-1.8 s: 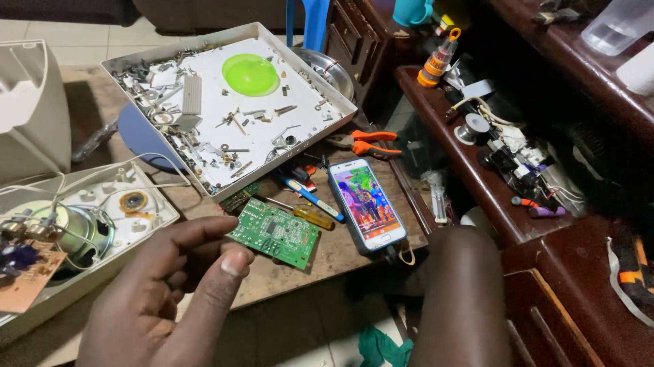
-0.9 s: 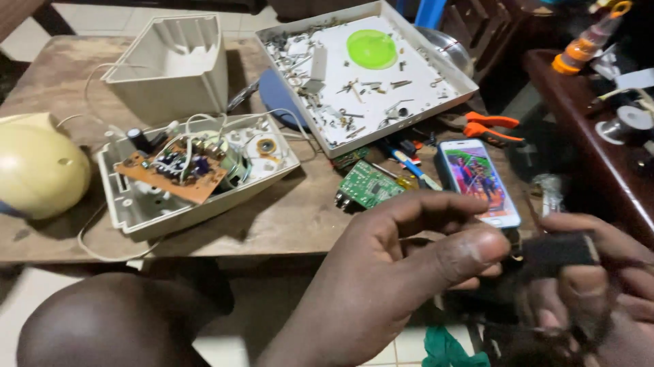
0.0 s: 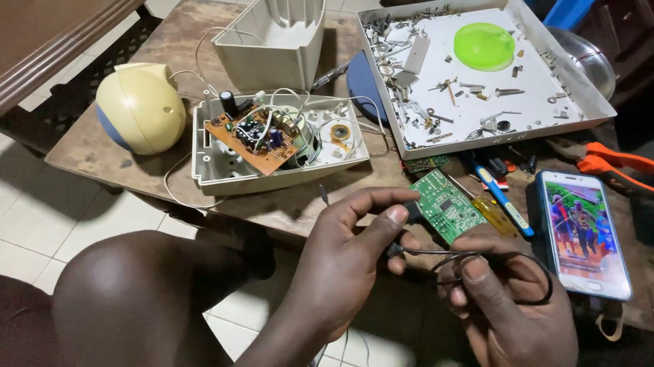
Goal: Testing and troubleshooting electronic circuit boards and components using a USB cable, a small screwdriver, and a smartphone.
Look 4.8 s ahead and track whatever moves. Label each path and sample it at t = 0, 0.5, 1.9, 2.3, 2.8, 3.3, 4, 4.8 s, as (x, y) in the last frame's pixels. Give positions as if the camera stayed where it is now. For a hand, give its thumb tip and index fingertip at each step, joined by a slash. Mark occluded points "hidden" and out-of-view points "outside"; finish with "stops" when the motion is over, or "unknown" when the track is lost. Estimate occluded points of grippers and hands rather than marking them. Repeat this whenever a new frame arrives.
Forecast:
short black USB OTG adapter cable: (393, 212) (349, 201) (395, 228) (389, 226) (393, 232) (404, 235) (409, 234) (404, 216)
long black USB cable: (490, 267) (420, 301) (453, 257) (460, 258) (458, 258) (454, 260) (456, 259) (444, 262)
left hand: (400, 217)/(417, 200) (421, 238)/(441, 223) (405, 245)/(429, 233) (403, 249)/(423, 237) (415, 255)/(430, 241) (414, 259)/(438, 249) (420, 253)/(445, 244) (427, 235)/(438, 229)
right hand: (470, 271)/(460, 252) (431, 303)/(417, 286) (463, 281)/(468, 257) (476, 269)/(470, 266) (472, 270)/(473, 272) (467, 273)/(465, 279) (472, 260)/(460, 275) (445, 273)/(434, 268)

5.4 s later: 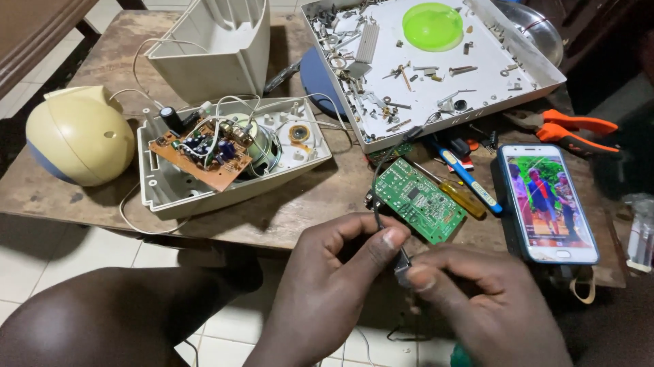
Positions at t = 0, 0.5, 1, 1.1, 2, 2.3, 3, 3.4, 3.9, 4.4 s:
short black USB OTG adapter cable: (377, 216) (459, 258) (458, 260) (461, 265) (486, 254) (476, 232) (476, 230) (485, 220) (474, 225) (484, 225)
long black USB cable: (409, 291) hidden hidden hidden (412, 270) (409, 250) (426, 254) (423, 249) hidden hidden
left hand: (392, 239)/(408, 247) (442, 320)/(440, 315) (406, 311)/(436, 299) (413, 310)/(439, 308) (404, 290)/(425, 281) (395, 266)/(409, 251) (412, 271)/(417, 263) (409, 259)/(420, 275) (415, 259)/(431, 256) (420, 262)/(434, 265)
right hand: (416, 274)/(405, 285) (509, 220)/(487, 204) (489, 239)/(490, 218) (493, 238)/(500, 218) (551, 204)/(529, 207) (446, 255)/(431, 228) (472, 239)/(443, 238) (502, 224)/(471, 214) (480, 236)/(458, 224) (471, 240)/(457, 239)

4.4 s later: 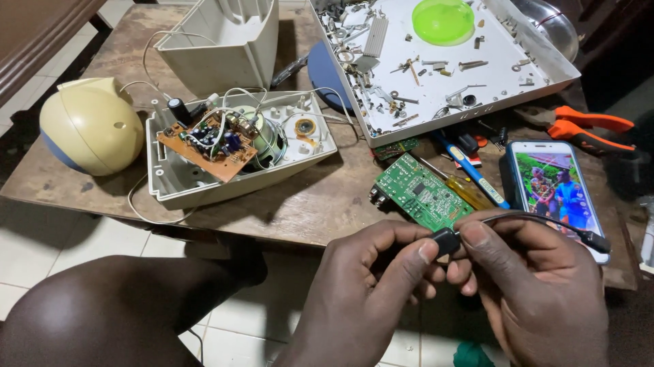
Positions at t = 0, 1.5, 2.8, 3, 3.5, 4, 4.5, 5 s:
short black USB OTG adapter cable: (490, 218) (385, 172) (369, 192) (363, 198) (299, 191) (352, 199) (390, 211) (390, 215)
long black USB cable: hidden (406, 246) (417, 256) (407, 256) (388, 281) (444, 262) (460, 243) (490, 254)
left hand: (424, 253)/(438, 257) (390, 224)/(394, 202) (397, 223)/(427, 220) (383, 221)/(418, 226) (290, 196)/(334, 203) (355, 211)/(410, 194) (382, 230)/(394, 217) (389, 233)/(399, 230)
right hand: (476, 234)/(463, 232) (407, 265)/(425, 226) (403, 270)/(416, 234) (395, 272)/(411, 244) (372, 284)/(393, 274) (398, 283)/(408, 239) (452, 251)/(428, 226) (454, 263)/(450, 231)

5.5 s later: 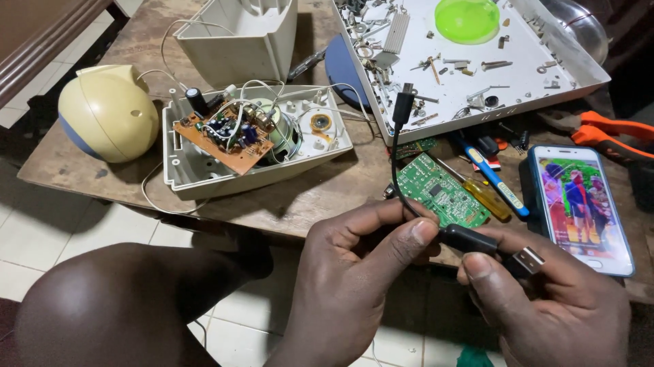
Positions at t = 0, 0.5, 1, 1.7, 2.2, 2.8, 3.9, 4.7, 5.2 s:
short black USB OTG adapter cable: (417, 212) (397, 205) (400, 203) (398, 211) (406, 213) (419, 216) (411, 222) (451, 224) (328, 192)
long black USB cable: (522, 264) (509, 270) (517, 275) (507, 286) (531, 269) (521, 275) (506, 269) (482, 244) (465, 226)
left hand: (423, 231)/(438, 226) (409, 218)/(426, 216) (411, 223)/(432, 204) (420, 228)/(431, 217) (415, 225)/(429, 211) (421, 224)/(436, 222) (440, 244)/(454, 240) (442, 259)/(464, 276) (322, 173)/(344, 201)
right hand: (475, 267)/(480, 238) (448, 268)/(459, 236) (453, 263)/(464, 244) (449, 266)/(456, 244) (463, 265)/(468, 241) (464, 270)/(461, 244) (465, 275)/(462, 261) outside/(634, 220) (621, 237)/(594, 241)

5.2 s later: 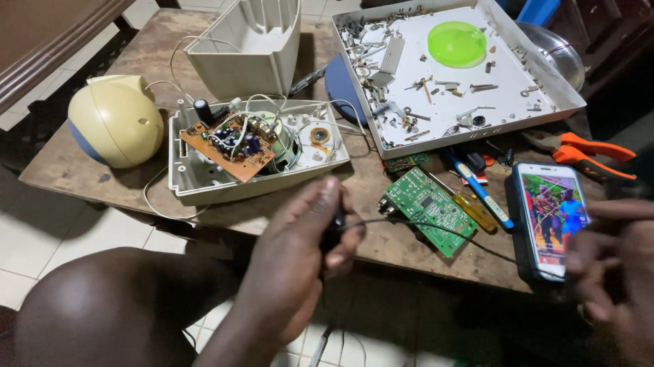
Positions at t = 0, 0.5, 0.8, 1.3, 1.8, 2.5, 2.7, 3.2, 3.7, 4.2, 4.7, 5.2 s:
short black USB OTG adapter cable: (335, 204) (281, 166) (272, 155) (304, 160) (343, 162) (344, 165) (337, 160) (340, 152) (313, 136) (314, 134) (366, 174) (406, 174)
long black USB cable: (465, 239) (377, 253) (433, 186) (514, 82) (512, 146) (524, 165) stops
thin silver metal strip: (447, 84) (447, 84) (447, 84) (447, 84) (447, 84) (447, 84) (447, 84) (447, 84) (446, 114) (446, 153) (446, 204) (468, 202)
left hand: (330, 185)/(350, 212) (268, 169)/(302, 181) (270, 169)/(300, 172) (321, 198)/(334, 164) (351, 204)/(350, 171) (352, 199)/(357, 180) (348, 199)/(352, 179) (354, 190)/(357, 173) (333, 170)/(337, 156) (338, 150)/(307, 136) (391, 182)/(391, 171) (416, 190)/(423, 177)
right hand: (607, 251)/(582, 255) (364, 320)/(359, 324) (449, 258)/(436, 245) (549, 120)/(558, 115) (572, 165)/(554, 147) (527, 137)/(522, 125) (526, 133)/(517, 130) (505, 131)/(506, 121) (434, 75)/(432, 66) (441, 80)/(436, 70) (453, 215)/(454, 200) (480, 213)/(493, 202)

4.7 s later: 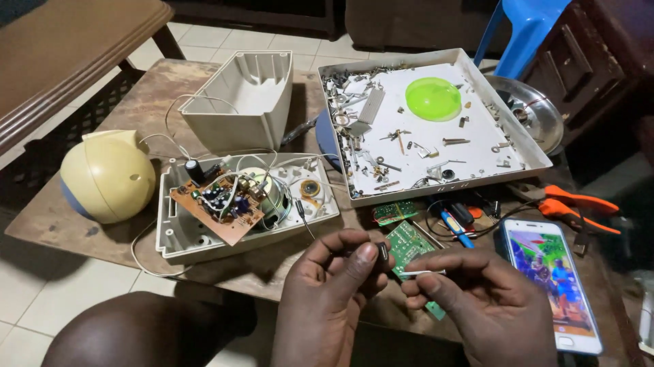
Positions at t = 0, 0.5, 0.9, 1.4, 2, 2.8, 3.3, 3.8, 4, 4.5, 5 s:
short black USB OTG adapter cable: (342, 243) (380, 244) (382, 245) (378, 253) (375, 254) (381, 254) (376, 260) (377, 266) (381, 266) (382, 269) (338, 256)
thin silver metal strip: (421, 272) (443, 273) (442, 281) (447, 289) (449, 290) (451, 287) (451, 291) (452, 292) (456, 294) (463, 297) (490, 258)
left hand: (365, 253)/(367, 239) (390, 261)/(398, 246) (396, 263)/(404, 248) (409, 275)/(409, 257) (415, 280)/(409, 265) (412, 280)/(408, 261) (421, 285)/(413, 272) (427, 290)/(415, 283) (428, 289)/(417, 280) (430, 292)/(416, 285) (383, 271)/(382, 252)
right hand: (426, 287)/(428, 271) (450, 288)/(463, 277) (449, 290)/(464, 285) (451, 303)/(472, 291) (452, 308)/(472, 295) (454, 296)/(482, 300) (451, 311)/(479, 301) (454, 312)/(485, 304) (458, 308)/(492, 310) (468, 314)/(486, 309) (481, 268)/(494, 262)

